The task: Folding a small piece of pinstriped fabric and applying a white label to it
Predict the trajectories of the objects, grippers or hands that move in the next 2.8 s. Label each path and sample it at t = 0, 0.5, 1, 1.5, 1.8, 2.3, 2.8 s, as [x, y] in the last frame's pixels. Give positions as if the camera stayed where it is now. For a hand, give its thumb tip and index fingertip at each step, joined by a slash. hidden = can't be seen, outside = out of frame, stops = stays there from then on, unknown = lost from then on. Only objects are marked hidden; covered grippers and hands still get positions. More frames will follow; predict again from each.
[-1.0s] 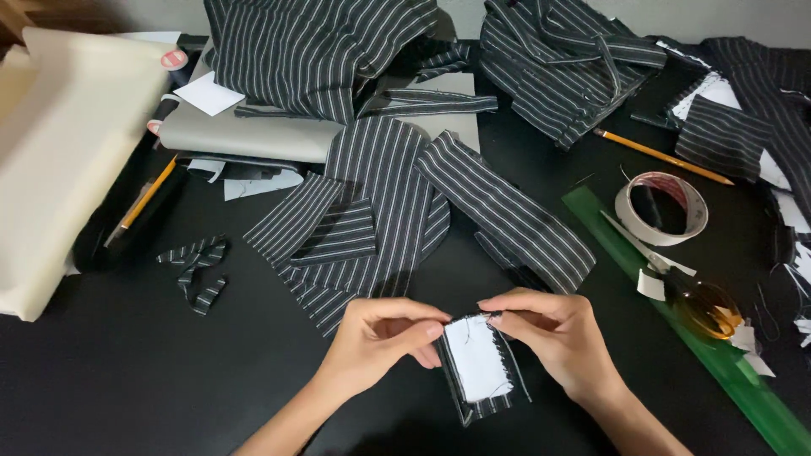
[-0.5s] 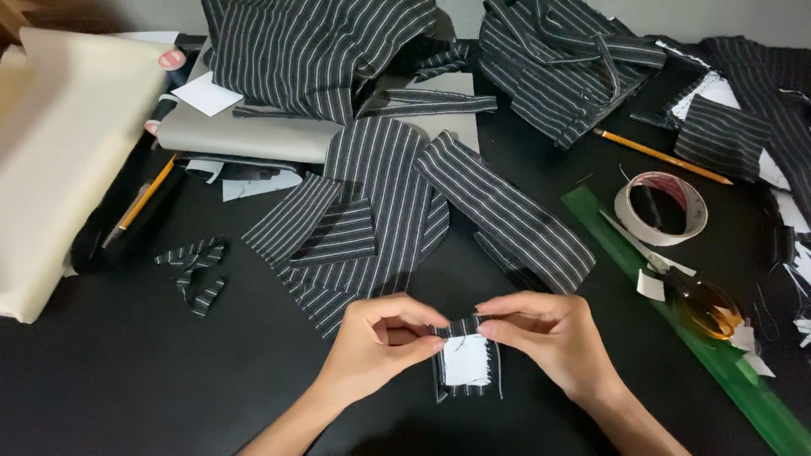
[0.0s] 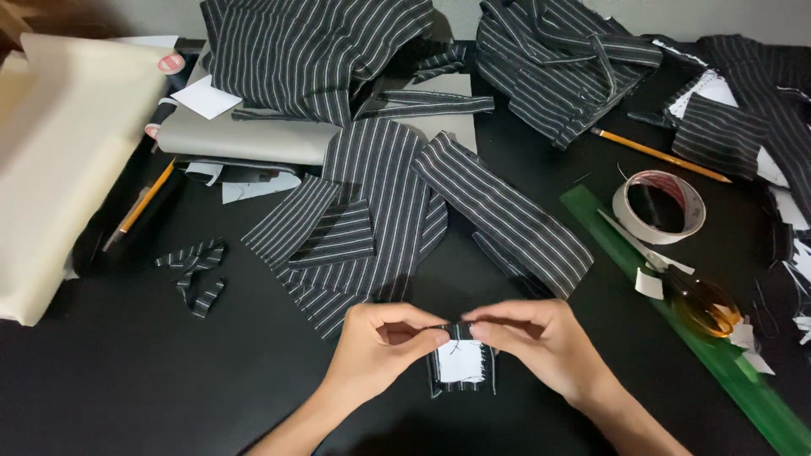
small pinstriped fabric piece with white backing: [461, 356] [455, 350] [460, 302] [457, 296] [469, 287] [463, 286] [461, 295]
left hand: [446, 334]/[451, 327] [451, 334]/[450, 324] [459, 342]/[455, 326] [454, 343]/[452, 336] [457, 346]/[437, 279] [450, 332]/[451, 316] [462, 344]/[454, 309]
right hand: [477, 334]/[464, 318] [479, 333]/[467, 322] [477, 346]/[472, 329] [474, 347]/[469, 331] [487, 335]/[483, 328] [478, 335]/[473, 325] [475, 336]/[471, 316]

